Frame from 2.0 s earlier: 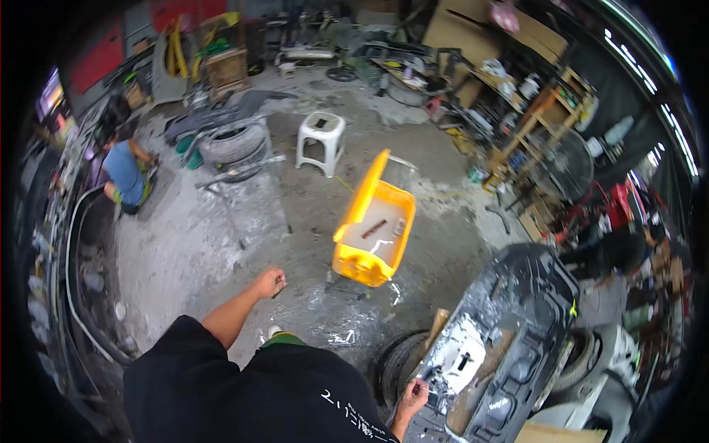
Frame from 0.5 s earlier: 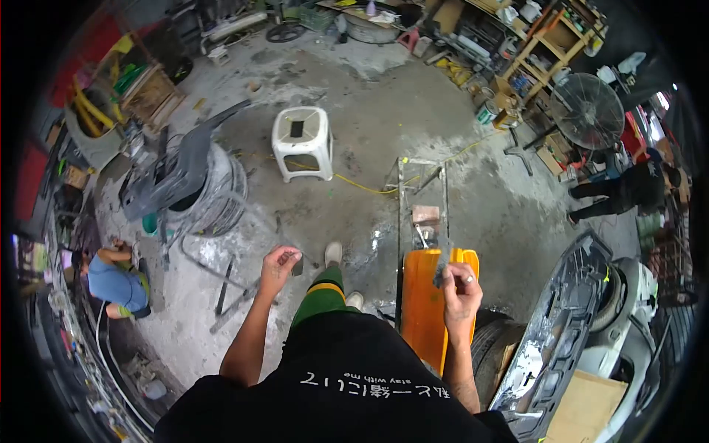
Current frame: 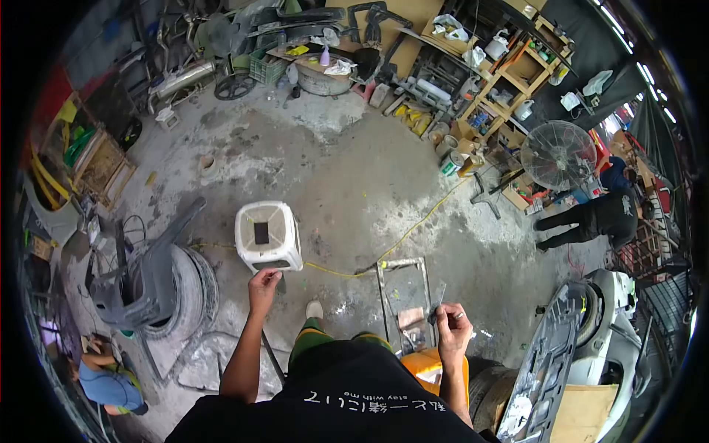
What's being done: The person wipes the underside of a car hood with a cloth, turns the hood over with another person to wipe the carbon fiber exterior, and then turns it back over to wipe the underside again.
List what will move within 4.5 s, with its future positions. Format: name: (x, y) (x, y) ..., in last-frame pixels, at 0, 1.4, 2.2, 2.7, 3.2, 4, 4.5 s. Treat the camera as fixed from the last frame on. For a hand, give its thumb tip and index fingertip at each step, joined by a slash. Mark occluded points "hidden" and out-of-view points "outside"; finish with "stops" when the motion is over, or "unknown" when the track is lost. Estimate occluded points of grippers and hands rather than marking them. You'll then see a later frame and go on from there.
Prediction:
short dark sanding block: (271, 276) (266, 114) (327, 48) hidden hidden hidden hidden
thin black sanding stick: (436, 305) (388, 115) (383, 74) (370, 77) hidden hidden hidden
left hand: (277, 271)/(276, 268) (262, 109)/(261, 112) (325, 44)/(323, 48) (302, 68)/(299, 71) (306, 64)/(303, 67) (385, 145)/(389, 146) (376, 156)/(379, 159)
right hand: (440, 307)/(438, 310) (388, 112)/(390, 116) (383, 72)/(384, 76) (368, 75)/(369, 78) (355, 78)/(354, 82) (301, 86)/(304, 85) (237, 152)/(240, 149)

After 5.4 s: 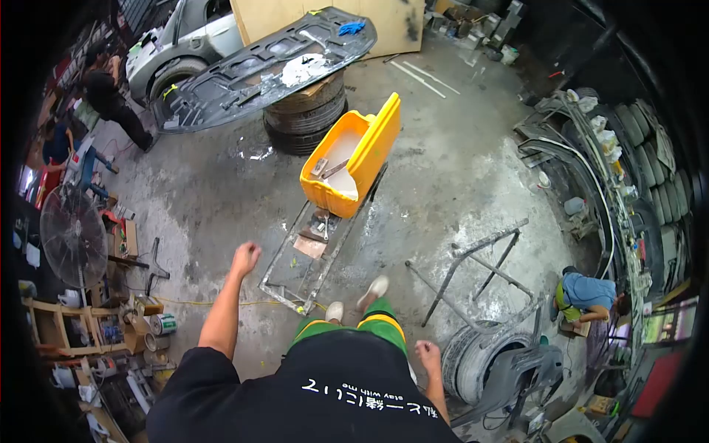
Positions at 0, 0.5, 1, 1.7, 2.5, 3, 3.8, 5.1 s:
left hand: (258, 247)/(255, 246) (360, 125)/(356, 130) (371, 99)/(368, 104) (372, 52)/(368, 57) (279, 61)/(275, 63) (232, 96)/(227, 93) (254, 92)/(251, 86) (323, 137)/(323, 149)
right hand: (418, 341)/(416, 342) (486, 207)/(483, 208) (464, 201)/(464, 208) (462, 113)/(462, 119) (429, 80)/(431, 84) (387, 54)/(390, 59) (381, 54)/(384, 59) (332, 47)/(337, 49)

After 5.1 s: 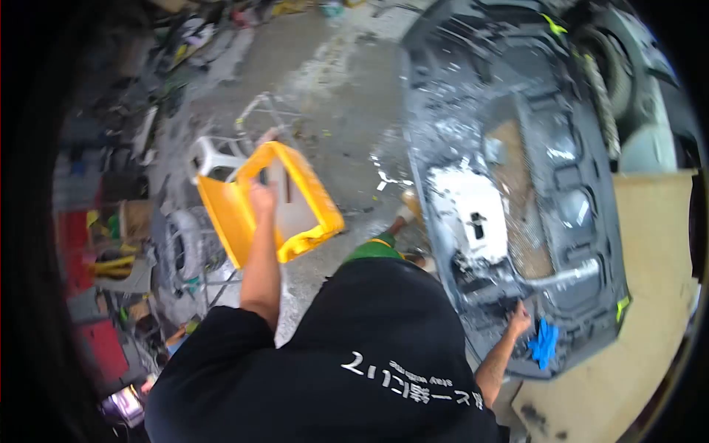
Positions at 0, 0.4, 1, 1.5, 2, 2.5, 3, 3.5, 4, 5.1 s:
blue cloth: (543, 343) (543, 343) (543, 343) (543, 343) (543, 343) (543, 343) (543, 343) (543, 343) (543, 343) (502, 381)
long brown sanding stick: (512, 303) (515, 303) (440, 358) (454, 347) (482, 244) hidden hidden hidden hidden hidden
grey sandpaper piece: (494, 150) (494, 150) (497, 152) (500, 146) (462, 230) (342, 205) hidden hidden hidden hidden
narrow brown sanding stick: (530, 203) (530, 203) (530, 203) (530, 203) (530, 203) (530, 203) (530, 203) (531, 210) (514, 194) hidden
left hand: (275, 178)/(254, 171) (419, 145)/(418, 135) (497, 156)/(497, 143) (500, 149)/(497, 138) (464, 235)/(455, 239) (331, 206)/(326, 203) (417, 160)/(414, 159) (541, 207)/(543, 186) (528, 196)/(529, 180) (505, 202)/(517, 197)
right hand: (521, 295)/(516, 302) (515, 300)/(514, 303) (438, 357)/(435, 359) (452, 348)/(449, 351) (473, 261)/(483, 261) (428, 262)/(439, 245) (482, 306)/(489, 304) (429, 376)/(428, 377) (514, 363)/(519, 363) (500, 401)/(500, 404)

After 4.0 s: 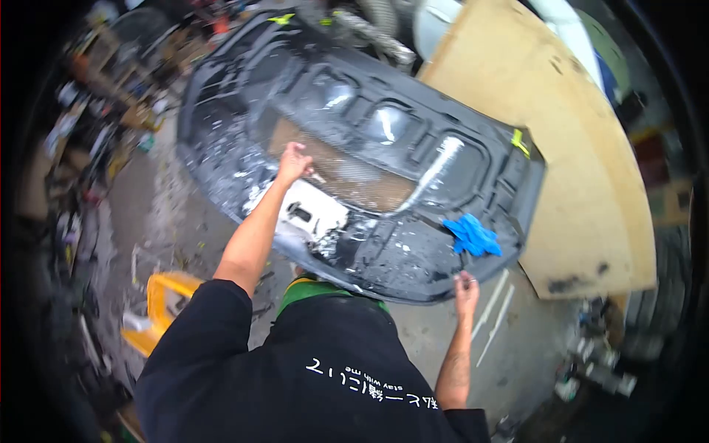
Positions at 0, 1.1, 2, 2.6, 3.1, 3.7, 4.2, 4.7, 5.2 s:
blue cloth: (472, 236) (459, 298) (440, 261) (432, 259) (425, 257) (264, 262) (259, 230) (374, 289) (348, 251)
narrow brown sanding stick: (305, 165) hidden hidden (220, 215) (162, 295) hidden hidden hidden hidden
left hand: (310, 156)/(303, 145) (316, 177)/(322, 164) (396, 206)/(396, 189) (221, 221)/(216, 214) (174, 288)/(161, 287) (263, 258)/(256, 238) (273, 230)/(260, 228) (385, 294)/(373, 280) (348, 248)/(341, 226)
right hand: (455, 275)/(463, 271) (472, 315)/(477, 316) (394, 294)/(401, 289) (419, 264)/(445, 248) (430, 252)/(443, 244) (290, 286)/(298, 266) (426, 311)/(424, 313) (443, 295)/(438, 296) (448, 330)/(441, 331)

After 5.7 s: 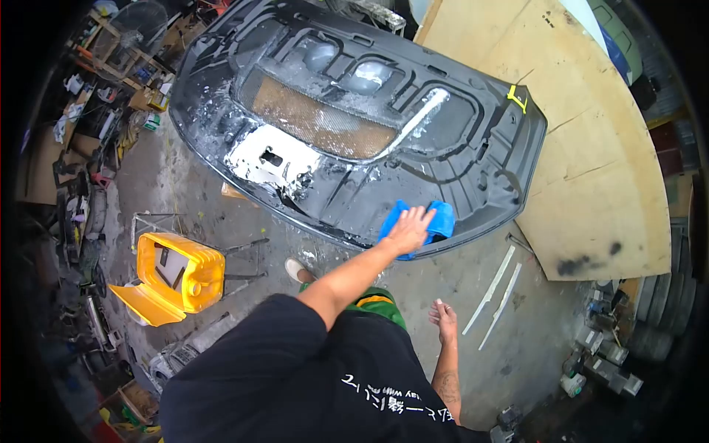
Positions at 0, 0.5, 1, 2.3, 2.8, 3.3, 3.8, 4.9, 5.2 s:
blue cloth: (419, 225) (311, 190) (375, 65) (374, 78) (418, 81) (533, 294) (520, 324) (550, 364) (519, 348)
left hand: (424, 230)/(433, 206) (301, 172)/(296, 170) (361, 48)/(347, 42) (363, 66)/(362, 56) (432, 73)/(430, 69) (552, 292)/(552, 283) (542, 304)/(535, 313) (530, 403)/(528, 390) (496, 378)/(497, 372)
right hand: (439, 298)/(434, 300) (430, 265)/(426, 269) (427, 298)/(425, 302) (381, 333)/(379, 338) (436, 309)/(437, 310) (532, 291)/(552, 287) (525, 332)/(537, 320) (558, 354)/(551, 349) (513, 347)/(514, 342)

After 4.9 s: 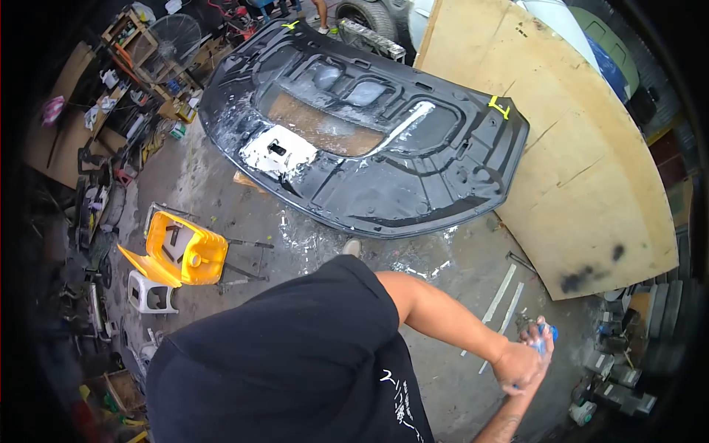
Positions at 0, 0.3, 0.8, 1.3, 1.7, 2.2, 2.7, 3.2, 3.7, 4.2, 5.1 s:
blue cloth: (542, 341) (507, 332) (507, 308) (481, 273) (399, 252) (331, 233) (279, 201) (326, 192) (347, 191) (348, 192) (363, 194)
left hand: (521, 390)/(518, 375) (483, 370)/(484, 363) (469, 357)/(469, 348) (487, 219)/(503, 238) (362, 343)/(370, 308) (335, 282)/(334, 275) (268, 202)/(269, 197) (276, 182)/(259, 169) (280, 178)/(260, 163) (279, 178)/(261, 164) (287, 203)/(283, 179)
right hand: (548, 326)/(539, 321) (496, 326)/(498, 322) (503, 292)/(505, 292) (477, 263)/(486, 257) (450, 274)/(443, 262) (319, 232)/(320, 231) (282, 202)/(288, 187) (334, 181)/(332, 166) (352, 179)/(355, 167) (353, 179)/(357, 167) (374, 177)/(377, 176)

